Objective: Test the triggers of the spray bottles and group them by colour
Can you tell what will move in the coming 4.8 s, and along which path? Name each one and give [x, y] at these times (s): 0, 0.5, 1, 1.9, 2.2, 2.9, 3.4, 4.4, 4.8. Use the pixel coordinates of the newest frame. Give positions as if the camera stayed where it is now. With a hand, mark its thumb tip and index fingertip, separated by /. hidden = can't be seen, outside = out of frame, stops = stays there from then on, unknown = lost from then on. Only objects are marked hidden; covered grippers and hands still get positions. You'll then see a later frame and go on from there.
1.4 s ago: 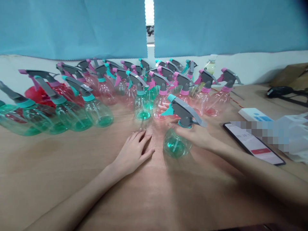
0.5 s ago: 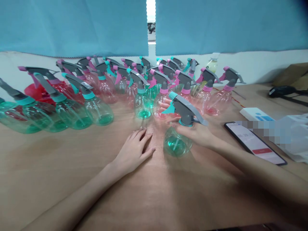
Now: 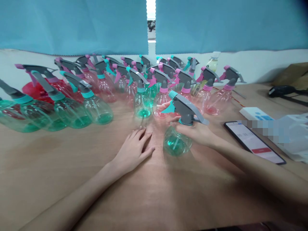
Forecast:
right hand: [173, 125]/[167, 121] [175, 123]/[173, 122] [176, 125]/[167, 117] [172, 121]/[174, 121] [172, 122]/[174, 123] [173, 123]/[171, 123] [176, 124]/[169, 120] [177, 125]/[167, 116] [177, 126]/[165, 118]

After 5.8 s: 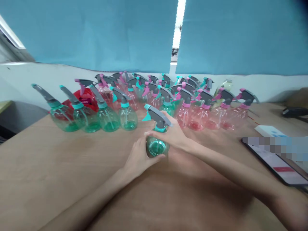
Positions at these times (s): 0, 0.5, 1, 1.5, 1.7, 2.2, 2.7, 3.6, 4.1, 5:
green spray bottle: [158, 135] [147, 119] [146, 113] [146, 110] stops
green spray bottle: [167, 107] [167, 107] [167, 107] [167, 107] [167, 107] [165, 112] [177, 143] [215, 147] [219, 141] [216, 140]
left hand: [162, 154]/[153, 133] [140, 143]/[138, 129] [141, 146]/[141, 134] [141, 146]/[141, 133] [141, 145]/[141, 133] [144, 146]/[143, 134] [181, 164]/[173, 136] [201, 171]/[202, 143] [179, 155]/[179, 139] [179, 155]/[177, 141]
right hand: [146, 134]/[152, 119] [139, 118]/[146, 111] [139, 112]/[144, 107] [165, 111]/[168, 107] [167, 112]/[172, 103] [160, 116]/[168, 108] [176, 155]/[179, 138] [215, 137]/[209, 126] [214, 134]/[211, 128] [210, 132]/[202, 125]

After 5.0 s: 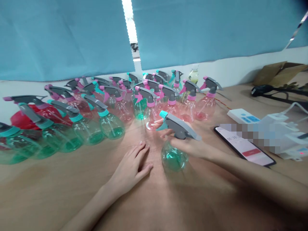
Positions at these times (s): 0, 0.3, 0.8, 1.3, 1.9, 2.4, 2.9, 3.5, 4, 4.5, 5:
green spray bottle: [176, 146] [174, 148] [172, 150] [173, 149] [172, 151] [170, 152] [170, 151] stops
right hand: [168, 139]/[158, 132] [167, 139]/[153, 124] [165, 138]/[155, 127] [166, 138]/[162, 134] [167, 138]/[159, 135] [166, 137]/[166, 139] [170, 138]/[165, 137] [172, 139]/[166, 135] [171, 138]/[153, 123] stops

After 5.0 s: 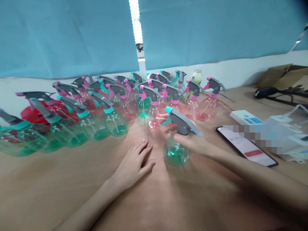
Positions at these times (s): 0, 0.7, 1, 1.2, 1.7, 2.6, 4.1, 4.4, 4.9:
right hand: [173, 134]/[158, 118] [174, 135]/[161, 124] [175, 135]/[170, 133] [174, 135]/[174, 136] [174, 134]/[166, 128] [175, 135]/[164, 130] [173, 133]/[160, 121] [173, 135]/[161, 126] [172, 135]/[162, 124]

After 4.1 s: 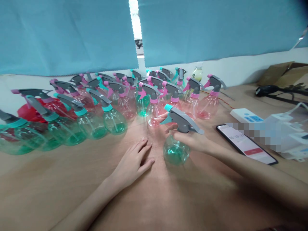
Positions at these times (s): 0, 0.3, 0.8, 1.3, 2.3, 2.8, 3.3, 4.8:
right hand: [172, 132]/[159, 119] [172, 133]/[160, 124] [172, 133]/[161, 123] [173, 132]/[163, 124] [173, 132]/[168, 131] [174, 133]/[162, 120] [173, 132]/[159, 113] [173, 133]/[161, 117]

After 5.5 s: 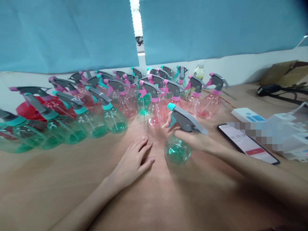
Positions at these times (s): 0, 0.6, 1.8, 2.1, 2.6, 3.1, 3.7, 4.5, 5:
green spray bottle: [180, 140] [180, 140] [153, 145] [141, 141] [133, 124] [133, 115] [132, 112] stops
pink spray bottle: [155, 107] [155, 107] [155, 107] [155, 107] [155, 107] [155, 107] [155, 107] [154, 109] [156, 118]
right hand: [175, 132]/[167, 125] [175, 131]/[161, 120] [138, 137]/[135, 121] [127, 141]/[132, 124] [129, 126]/[134, 118] [129, 116]/[134, 109] [128, 116]/[134, 103] [149, 111]/[158, 101] [151, 122]/[161, 113]

